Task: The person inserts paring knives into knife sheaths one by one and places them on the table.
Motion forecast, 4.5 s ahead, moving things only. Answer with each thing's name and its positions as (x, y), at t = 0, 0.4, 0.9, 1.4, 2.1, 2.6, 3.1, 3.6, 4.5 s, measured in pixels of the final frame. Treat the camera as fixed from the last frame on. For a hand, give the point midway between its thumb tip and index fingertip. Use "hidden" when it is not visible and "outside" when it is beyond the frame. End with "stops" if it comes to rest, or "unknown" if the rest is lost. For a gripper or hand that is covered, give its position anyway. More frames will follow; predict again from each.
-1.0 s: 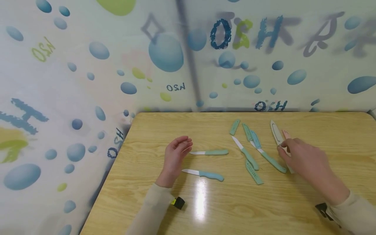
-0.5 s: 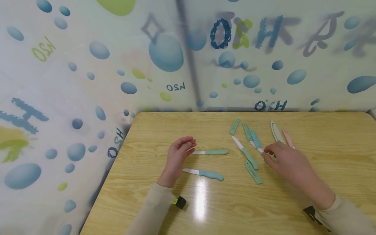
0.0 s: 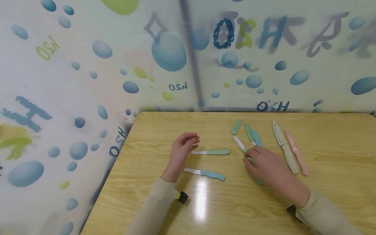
small green knife sheath: (237, 127) (237, 127) (237, 127) (239, 126) (239, 124) (232, 123) (220, 117) (210, 123) (191, 132)
left hand: (193, 137) (216, 129) (229, 123) (235, 129) (233, 127) (227, 127) (218, 120) (209, 119) (190, 126)
right hand: (242, 160) (248, 161) (255, 163) (254, 163) (255, 162) (256, 162) (252, 163) (251, 163) (232, 158)

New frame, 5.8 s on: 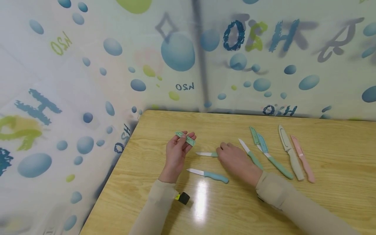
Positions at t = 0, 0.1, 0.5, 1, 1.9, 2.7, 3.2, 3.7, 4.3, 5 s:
small green knife sheath: (186, 138) (186, 138) (187, 138) (191, 139) (208, 145) (218, 148) (221, 149) (222, 150) stops
light green paring knife: (215, 155) (216, 155) (221, 154) (236, 155) (250, 163) (251, 168) stops
left hand: (183, 133) (183, 133) (185, 133) (189, 133) (207, 140) (217, 142) (220, 144) (220, 145) stops
right hand: (218, 156) (219, 156) (225, 157) (238, 159) (250, 165) (247, 170) stops

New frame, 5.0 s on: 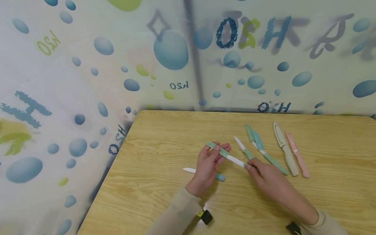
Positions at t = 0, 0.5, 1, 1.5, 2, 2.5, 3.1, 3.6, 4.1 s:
small green knife sheath: (218, 149) (220, 150) (221, 150) (224, 151) (224, 151) (226, 152) (229, 153) stops
left hand: (217, 145) (219, 146) (220, 146) (223, 147) (225, 147) (226, 148) (229, 149) (230, 150) (232, 149)

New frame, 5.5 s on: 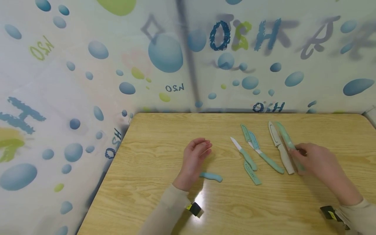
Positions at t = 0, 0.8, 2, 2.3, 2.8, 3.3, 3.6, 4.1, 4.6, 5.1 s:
small green knife sheath: (283, 133) (296, 137) stops
light green paring knife: (291, 148) (303, 151) stops
long green knife sheath: (252, 174) (252, 174) (252, 174) (252, 174) (252, 174) (252, 174) (252, 174) (253, 174) (243, 169) (239, 167)
left hand: (202, 142) (193, 144) (188, 143) (188, 142) (190, 142) (219, 150) (241, 166) (254, 179) (244, 179) (235, 170)
right hand: (289, 150) (304, 159) (305, 154) (305, 150) (298, 150) (293, 153) (292, 153) (291, 153) stops

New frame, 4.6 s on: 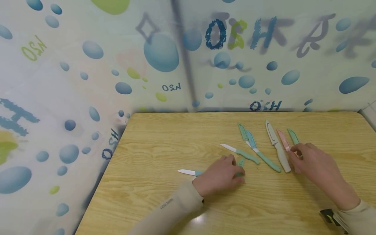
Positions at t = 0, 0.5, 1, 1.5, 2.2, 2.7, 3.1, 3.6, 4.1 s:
long green knife sheath: (240, 168) (236, 166) (240, 167) (234, 160) (216, 150) (209, 147) (204, 147) (201, 149) (200, 149)
left hand: (241, 178) (232, 169) (234, 167) (231, 161) (214, 144) (204, 141) (199, 141) (196, 142) (195, 142)
right hand: (287, 153) (286, 153) (285, 153) (283, 154) (274, 155) (262, 156) (247, 155) (239, 153) (238, 154)

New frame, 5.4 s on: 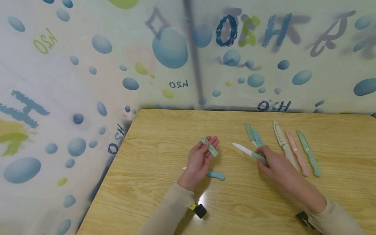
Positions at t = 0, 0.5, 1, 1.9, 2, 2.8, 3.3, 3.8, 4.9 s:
long green knife sheath: (210, 147) (213, 146) (216, 146) (219, 146) (219, 146) (221, 147) (223, 148) stops
green paring knife with contoured handle: (255, 155) (257, 157) (256, 163) (252, 165) (252, 165) (250, 164) (249, 163) (247, 162) (244, 160)
left hand: (206, 139) (209, 139) (213, 139) (216, 139) (216, 139) (217, 140) (220, 141) (219, 141) (222, 142)
right hand: (254, 156) (252, 158) (251, 163) (247, 164) (247, 164) (245, 164) (244, 163) (242, 163) (239, 160)

